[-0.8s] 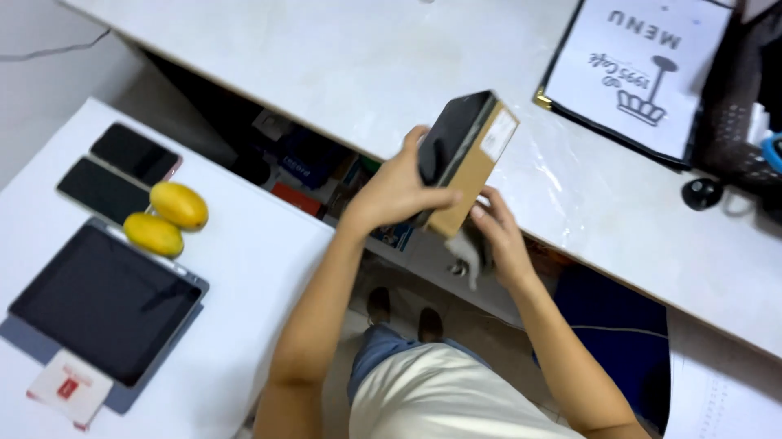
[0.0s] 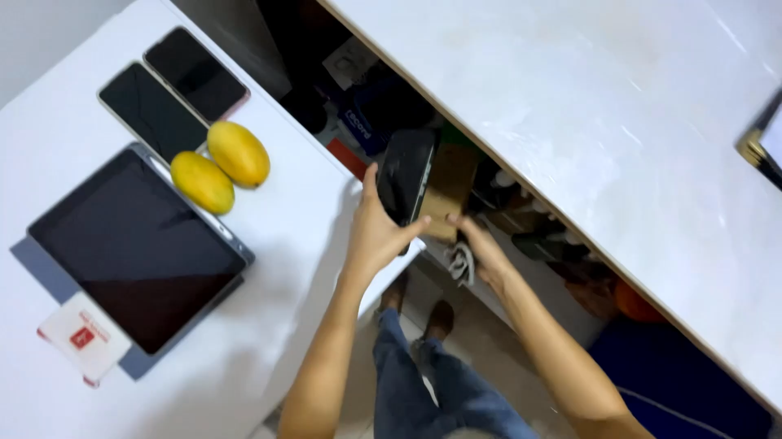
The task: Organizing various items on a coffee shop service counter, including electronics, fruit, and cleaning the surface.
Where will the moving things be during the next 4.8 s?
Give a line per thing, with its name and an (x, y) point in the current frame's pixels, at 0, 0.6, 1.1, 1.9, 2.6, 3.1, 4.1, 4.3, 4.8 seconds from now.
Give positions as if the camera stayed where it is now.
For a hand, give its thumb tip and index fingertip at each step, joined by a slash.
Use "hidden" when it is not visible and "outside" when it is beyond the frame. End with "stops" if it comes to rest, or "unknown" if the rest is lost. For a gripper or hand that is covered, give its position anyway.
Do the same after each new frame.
black device and cardboard box stack: (425, 185) (409, 96) (412, 131) hidden hidden hidden hidden hidden hidden
gray cleaning cloth: (461, 262) (431, 221) (413, 196) (486, 223) (625, 273) (644, 138) outside outside outside
left hand: (429, 219)/(371, 165) (414, 129)/(366, 79) (408, 166)/(391, 109) (405, 150)/(386, 129) (388, 207)/(387, 186) (471, 79)/(492, 73) outside outside (234, 17)/(219, 2)
right hand: (450, 221)/(446, 219) (415, 147)/(426, 149) (411, 160)/(406, 173) (428, 162)/(428, 169) (636, 276)/(640, 257) (654, 124)/(622, 123) outside outside outside

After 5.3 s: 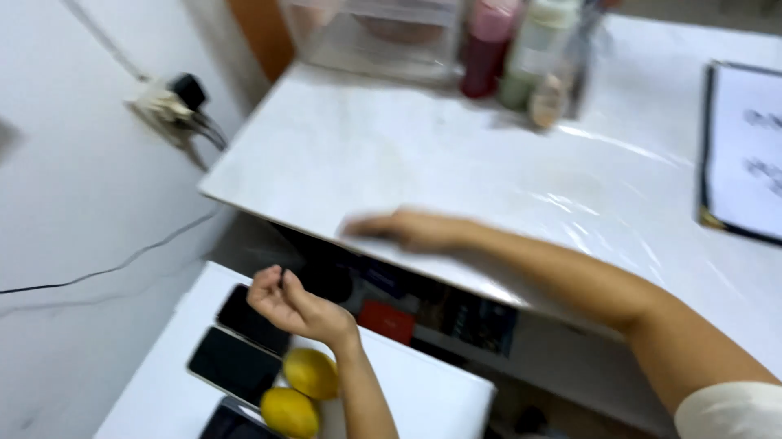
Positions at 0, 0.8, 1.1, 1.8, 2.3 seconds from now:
gray cleaning cloth: (373, 234) outside outside outside outside
left hand: (284, 275)/(273, 274) outside outside outside outside
right hand: (407, 246)/(347, 230) outside outside outside outside

